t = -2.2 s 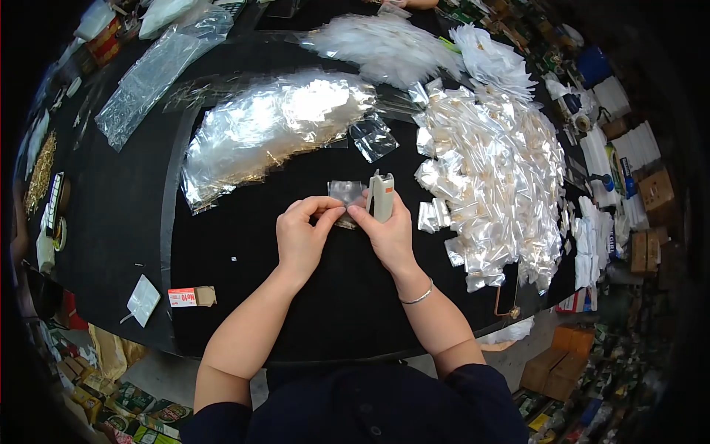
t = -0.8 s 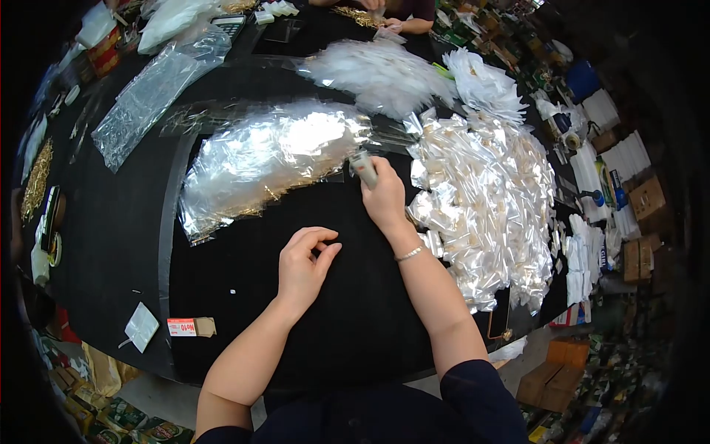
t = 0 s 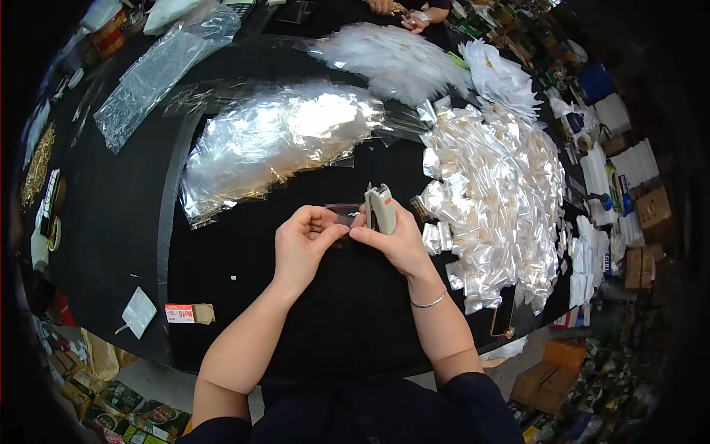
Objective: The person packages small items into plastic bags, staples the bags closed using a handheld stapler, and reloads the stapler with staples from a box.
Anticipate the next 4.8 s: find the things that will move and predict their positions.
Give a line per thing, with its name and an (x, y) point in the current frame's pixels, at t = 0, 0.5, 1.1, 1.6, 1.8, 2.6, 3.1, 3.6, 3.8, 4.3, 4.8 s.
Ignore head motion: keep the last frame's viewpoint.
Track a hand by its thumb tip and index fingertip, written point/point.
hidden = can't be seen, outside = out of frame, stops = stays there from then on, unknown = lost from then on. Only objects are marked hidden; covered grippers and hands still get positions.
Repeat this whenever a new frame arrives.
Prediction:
gray handheld stapler: (380, 210) (392, 176) (406, 141) (411, 204) (399, 210) (391, 212) (386, 213) (394, 215) (375, 234) (425, 126) (396, 166)
small clear bag with gold items: (345, 219) (346, 217) (344, 227) (355, 242) (353, 223) (349, 228) (348, 222) (357, 232) (356, 243) hidden hidden
small clear bag with gold items: hidden hidden (382, 140) (366, 206) (354, 213) (350, 220) (348, 219) (356, 231) (355, 242) hidden hidden
left hand: (341, 224)/(335, 218) (334, 221)/(334, 214) (333, 220)/(337, 218) (344, 229)/(347, 227) (343, 226)/(345, 221) (341, 226)/(338, 220) (340, 231)/(336, 221) (344, 235)/(343, 229) (360, 248)/(359, 245) (356, 238)/(355, 230) (342, 214)/(338, 202)
right hand: (355, 229)/(362, 212) (362, 187)/(372, 180) (378, 144)/(390, 140) (387, 211)/(391, 200) (373, 218)/(379, 206) (365, 227)/(374, 211) (357, 225)/(369, 214) (366, 219)/(380, 208) (358, 231)/(377, 219) (406, 134)/(423, 125) (389, 179)/(395, 160)

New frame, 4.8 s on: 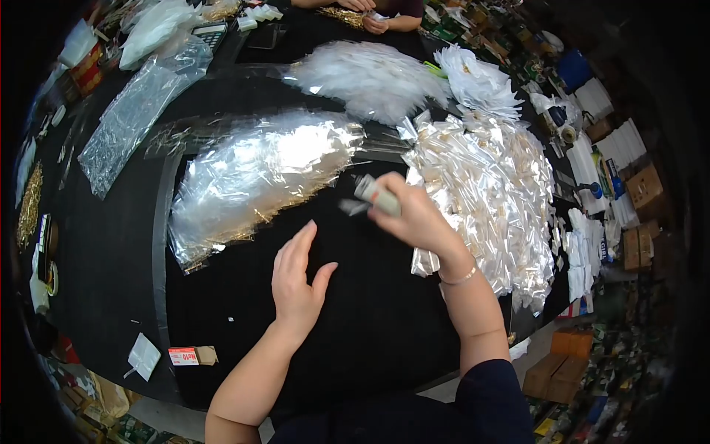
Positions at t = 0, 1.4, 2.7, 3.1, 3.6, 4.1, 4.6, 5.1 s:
gray handheld stapler: (378, 196) (402, 206) (397, 227) (399, 226) (400, 247) (402, 258) (405, 259) (423, 254)
small clear bag with gold items: (354, 206) (339, 262) (310, 241) (309, 242) (303, 238) stops
small clear bag with gold items: hidden hidden hidden hidden (356, 288) (352, 279) (346, 270) (341, 273)
small clear bag with gold items: hidden (355, 228) (353, 233) (352, 231) (353, 256) (360, 264) (364, 266) (381, 254)
left hand: (329, 251)/(324, 240) (335, 263)/(336, 260) (307, 249)/(307, 243) (304, 247)/(304, 242) (349, 280)/(350, 275) (351, 284)/(353, 274) (337, 272)/(331, 253) (337, 277)/(337, 269)
right hand: (372, 210)/(377, 190) (374, 218)/(381, 204) (370, 235)/(379, 224) (372, 235)/(381, 223) (372, 262)/(379, 245) (376, 270)/(383, 253) (378, 271)/(386, 253) (391, 263)/(400, 246)

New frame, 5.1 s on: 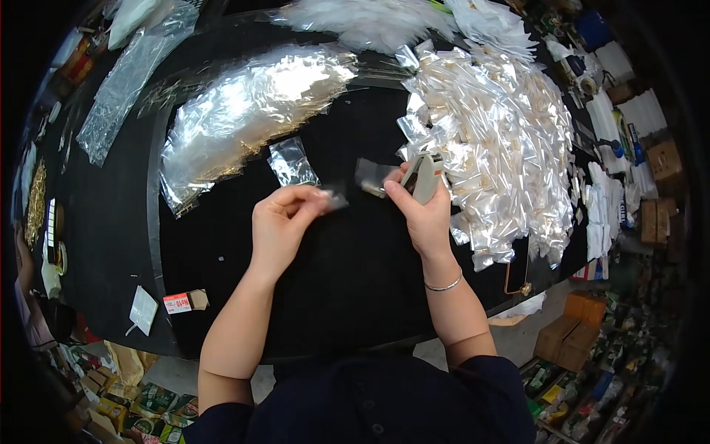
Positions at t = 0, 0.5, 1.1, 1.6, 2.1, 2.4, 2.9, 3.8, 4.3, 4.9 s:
gray handheld stapler: (423, 178) (390, 189) (391, 184) (378, 207) (359, 97) (332, 80) (339, 82) (388, 146) (383, 154) (358, 168)
small clear bag with gold items: (292, 163) (292, 163) (292, 163) (292, 163) (303, 178) (304, 184) (307, 188) (314, 180) (311, 181) (295, 186)
small clear bag with gold items: (331, 199) (337, 201) (340, 200) (353, 226) hidden hidden hidden hidden hidden hidden
small clear bag with gold items: (375, 178) (341, 197) (340, 198) (353, 226) hidden hidden hidden hidden hidden hidden
small clear bag with gold items: hidden hidden hidden hidden hidden hidden (316, 89) (346, 143) (339, 156) (326, 166)
left hand: (326, 203)/(325, 195) (339, 205)/(336, 201) (342, 212)/(335, 204) (359, 231)/(350, 229) (291, 167)/(280, 158) (300, 180)/(291, 175) (304, 189)/(284, 163) (312, 192)/(300, 169) (309, 191)/(308, 185) (292, 189)/(292, 181)
right hand: (385, 187)/(397, 169) (360, 207)/(369, 190) (358, 200)/(369, 186) (357, 204)/(369, 193) (331, 112)/(347, 102) (305, 98)/(325, 86) (312, 97)/(325, 88) (357, 151)/(365, 141) (352, 161)/(361, 150) (327, 186)/(337, 171)

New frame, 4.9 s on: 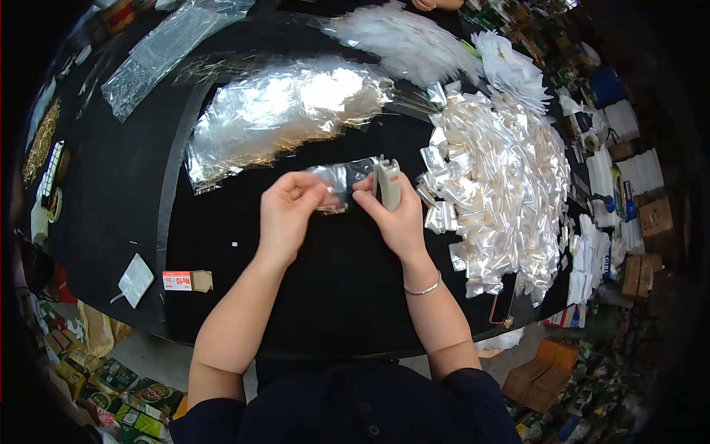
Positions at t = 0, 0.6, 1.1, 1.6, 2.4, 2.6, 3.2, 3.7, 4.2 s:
gray handheld stapler: (388, 184) (405, 191) (418, 193) (419, 194) (392, 195) (392, 196) (402, 206) (453, 160) (404, 86)
small clear bag with gold items: (328, 189) (302, 182) (318, 186) (349, 226) (356, 199) (356, 201) (365, 218) hidden hidden
small clear bag with gold items: (361, 176) (362, 195) (371, 193) (373, 194) (356, 197) (356, 199) (365, 218) hidden hidden
left hand: (324, 191)/(325, 184) (299, 174)/(310, 162) (313, 179)/(317, 168) (346, 216)/(348, 207) (342, 204)/(336, 198) (348, 208)/(343, 203) (353, 218)/(349, 215) (366, 223)/(364, 214) (358, 213)/(355, 206)
right hand: (357, 195)/(369, 184) (375, 194)/(384, 184) (389, 191)/(396, 182) (390, 196)/(397, 184) (364, 204)/(374, 197) (363, 203)/(374, 195) (374, 199)/(391, 190) (426, 146)/(448, 142) (380, 98)/(391, 91)

